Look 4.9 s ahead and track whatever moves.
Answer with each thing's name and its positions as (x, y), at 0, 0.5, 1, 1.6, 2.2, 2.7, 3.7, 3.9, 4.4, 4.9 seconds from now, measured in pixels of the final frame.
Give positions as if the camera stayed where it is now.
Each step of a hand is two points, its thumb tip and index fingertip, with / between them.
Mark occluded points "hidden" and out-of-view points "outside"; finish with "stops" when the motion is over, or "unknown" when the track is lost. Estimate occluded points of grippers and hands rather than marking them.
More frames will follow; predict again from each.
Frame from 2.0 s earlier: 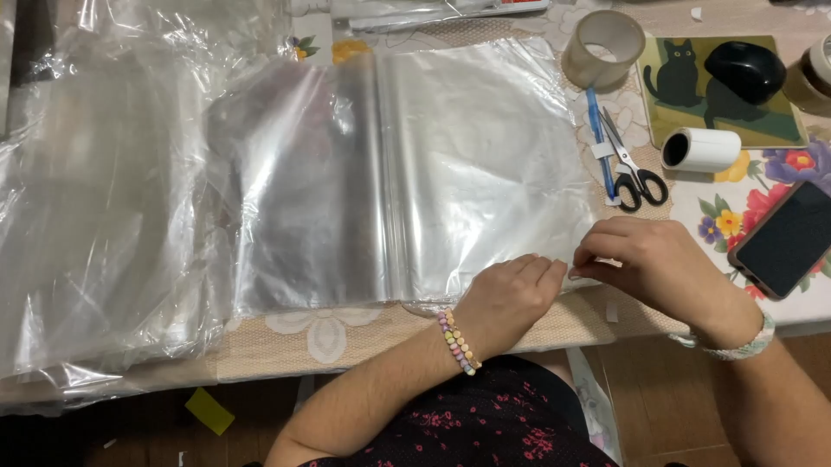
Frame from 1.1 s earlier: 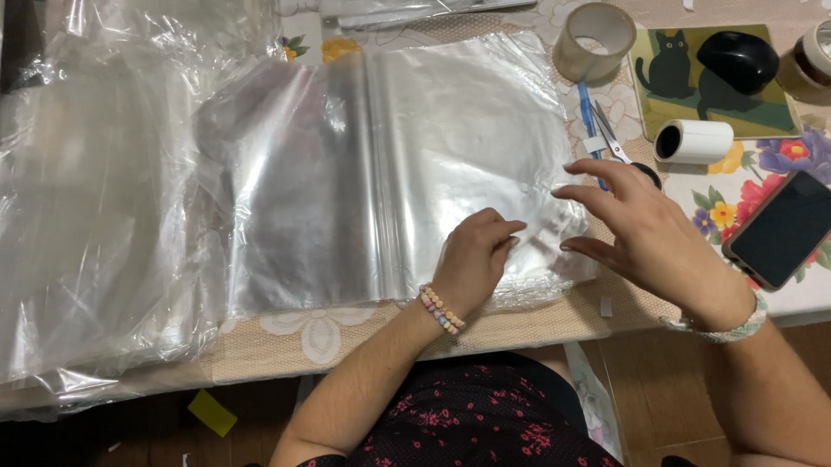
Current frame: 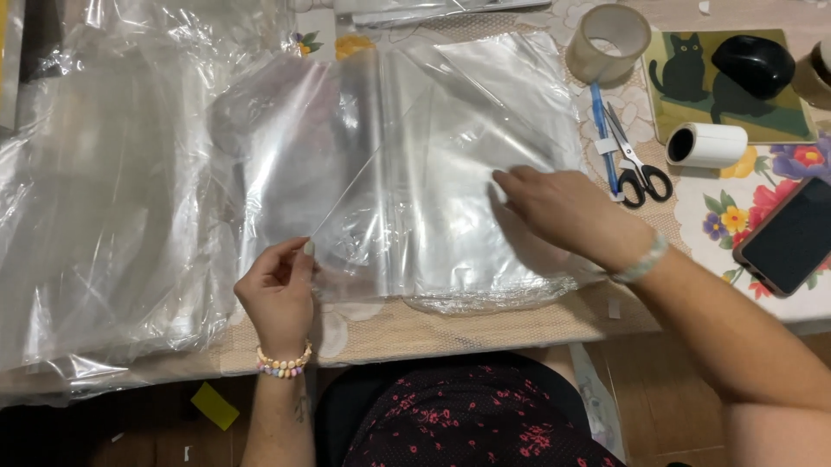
left hand: (306, 251)/(306, 241) (225, 269)/(239, 280) (354, 267)/(352, 271) (500, 279)/(511, 281) (518, 251)/(520, 242) (315, 254)/(318, 244) (338, 266)/(337, 279) (512, 291)/(504, 267) (503, 273)/(516, 276) (525, 252)/(502, 261)
right hand: (512, 209)/(500, 189) (498, 116)/(495, 79) (561, 284)/(541, 237) (567, 255)/(582, 252) (555, 254)/(563, 248) (550, 284)/(535, 251) (545, 283)/(521, 234) (591, 289)/(554, 262) (568, 263)/(570, 247) (563, 251)/(575, 176)

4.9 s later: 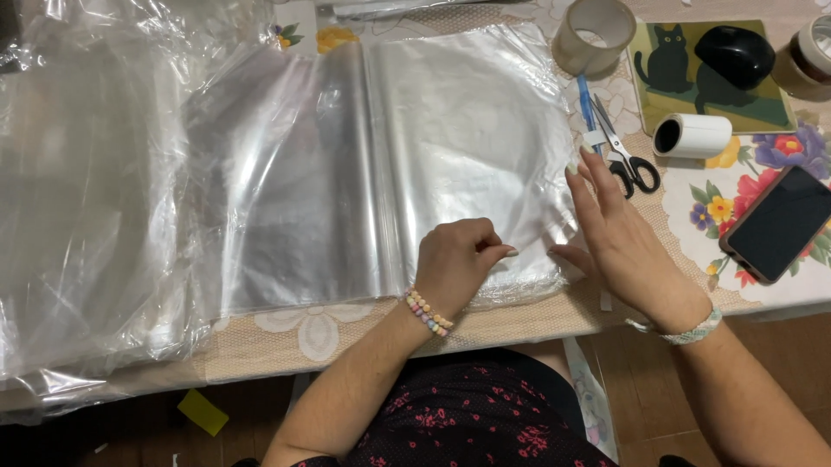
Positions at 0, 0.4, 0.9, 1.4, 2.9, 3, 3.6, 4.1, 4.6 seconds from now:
left hand: (518, 249)/(495, 258) (478, 235)/(463, 251) (478, 228)/(469, 236) (243, 266)/(253, 287) (307, 235)/(299, 230) (262, 265)/(246, 249) (222, 280)/(222, 307) (472, 223)/(469, 234) (286, 227)/(290, 234)
right hand: (555, 247)/(568, 171) (541, 243)/(557, 166) (526, 261)/(510, 226) (528, 272)/(527, 258) (543, 275)/(532, 224) (546, 287)/(535, 227) (589, 258)/(563, 241) (525, 227)/(531, 204) (510, 232)/(513, 198)

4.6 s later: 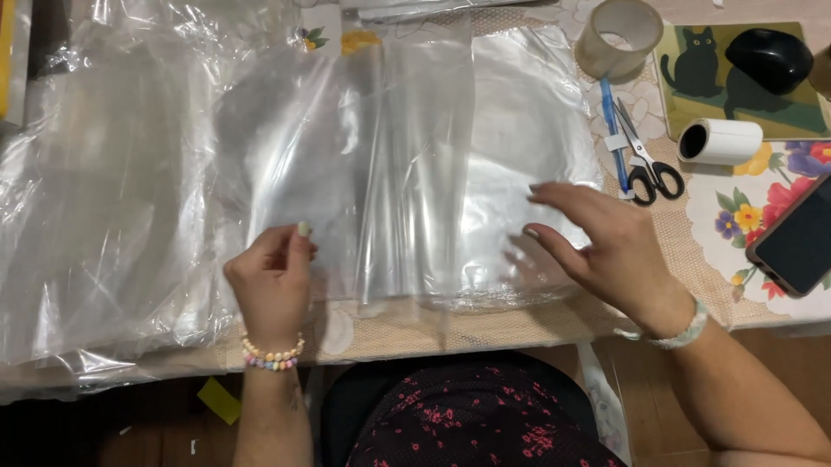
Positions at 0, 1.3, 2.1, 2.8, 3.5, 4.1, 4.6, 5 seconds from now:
left hand: (307, 224)/(310, 231) (215, 261)/(200, 221) (475, 125)/(476, 119) (254, 76)/(264, 84) (216, 185)/(199, 145) (250, 154)/(254, 140) (424, 70)/(424, 36) (548, 220)/(559, 147)
right hand: (525, 235)/(529, 201) (544, 112)/(548, 99) (522, 138)/(522, 88) (525, 138)/(524, 109) (531, 109)/(545, 88) (503, 101)/(512, 57) (491, 89)/(495, 76) (592, 75)/(513, 108)

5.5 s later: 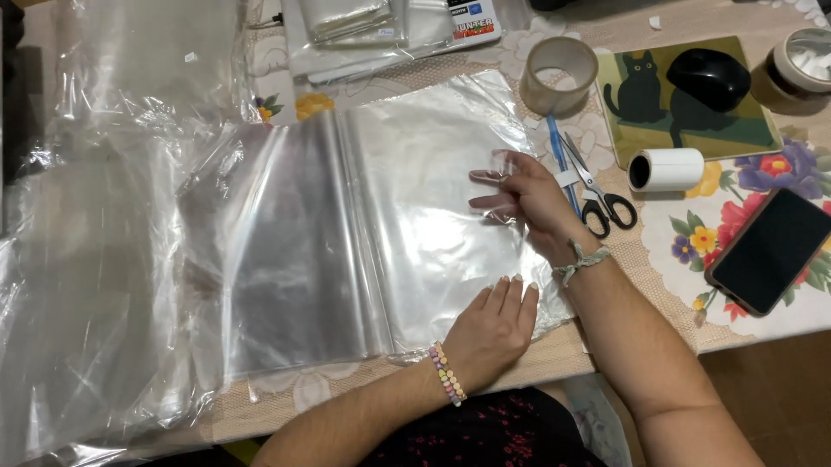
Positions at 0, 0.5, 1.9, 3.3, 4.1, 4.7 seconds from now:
stack of clear plastic sleeves: (367, 233) (363, 235) (351, 239) (372, 234) (343, 239) (350, 232)
left hand: (518, 315)/(532, 288) (479, 290)/(466, 280) (418, 245)/(393, 218) (445, 155)/(447, 107) (161, 172)/(271, 169) (220, 259)/(228, 253)
right hand: (500, 179)/(493, 158) (528, 140)/(495, 156) (511, 192)/(473, 143) (478, 157)/(484, 143) (232, 150)/(231, 176) (345, 289)/(351, 285)

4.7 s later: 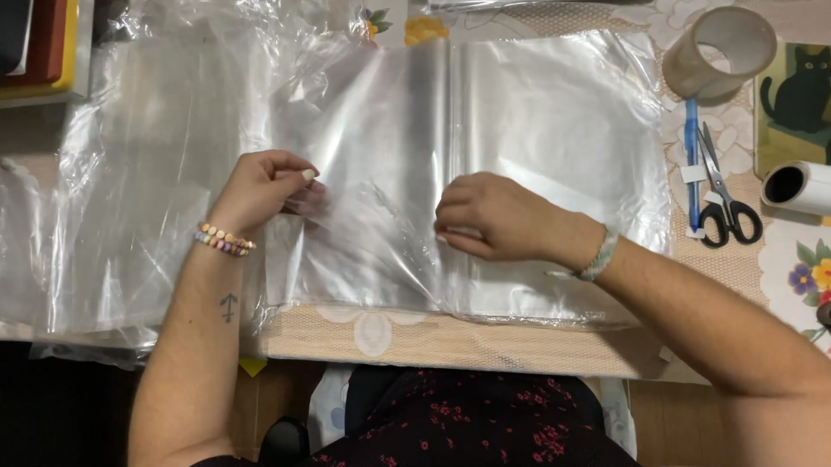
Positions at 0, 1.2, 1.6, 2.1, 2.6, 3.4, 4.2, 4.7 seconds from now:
stack of clear plastic sleeves: (452, 179) (456, 173) (472, 174) (470, 174) (462, 182) (472, 165) (458, 169) (459, 176)
left hand: (309, 177)/(314, 173) (280, 343)/(283, 270) (280, 323)/(275, 255) (448, 328)/(447, 306) (448, 78)/(451, 78) (445, 84)/(444, 89) (451, 61)/(455, 63) (450, 58)/(456, 62)
right hand: (440, 238)/(444, 235) (449, 285)/(484, 280) (513, 256)/(521, 266) (480, 274)/(489, 271) (475, 272)/(492, 272) (471, 274)/(494, 258) (424, 308)/(442, 289) (453, 285)/(460, 302)

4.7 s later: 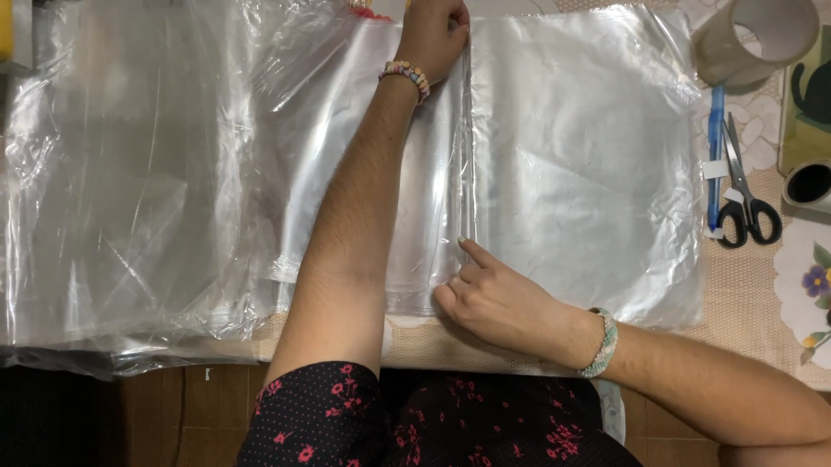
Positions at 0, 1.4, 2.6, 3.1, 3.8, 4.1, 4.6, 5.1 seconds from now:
stack of clear plastic sleeves: (467, 166) (469, 165) (460, 171) (466, 174) (463, 178) (474, 173) (476, 179) (489, 182)
left hand: (458, 30)/(465, 35) (459, 26)/(464, 30) (397, 21)/(400, 19) (330, 23)/outside (494, 98)/(458, 66) (501, 121)/(461, 100) (494, 254)/(476, 214) (520, 248)/(476, 189)
right hand: (461, 288)/(468, 306) (444, 307)/(451, 297) (455, 298)/(442, 235) (458, 301)/(443, 236) (564, 215)/(562, 163) (605, 174)/(603, 158) (609, 192)/(604, 167) (643, 312)/(621, 254)

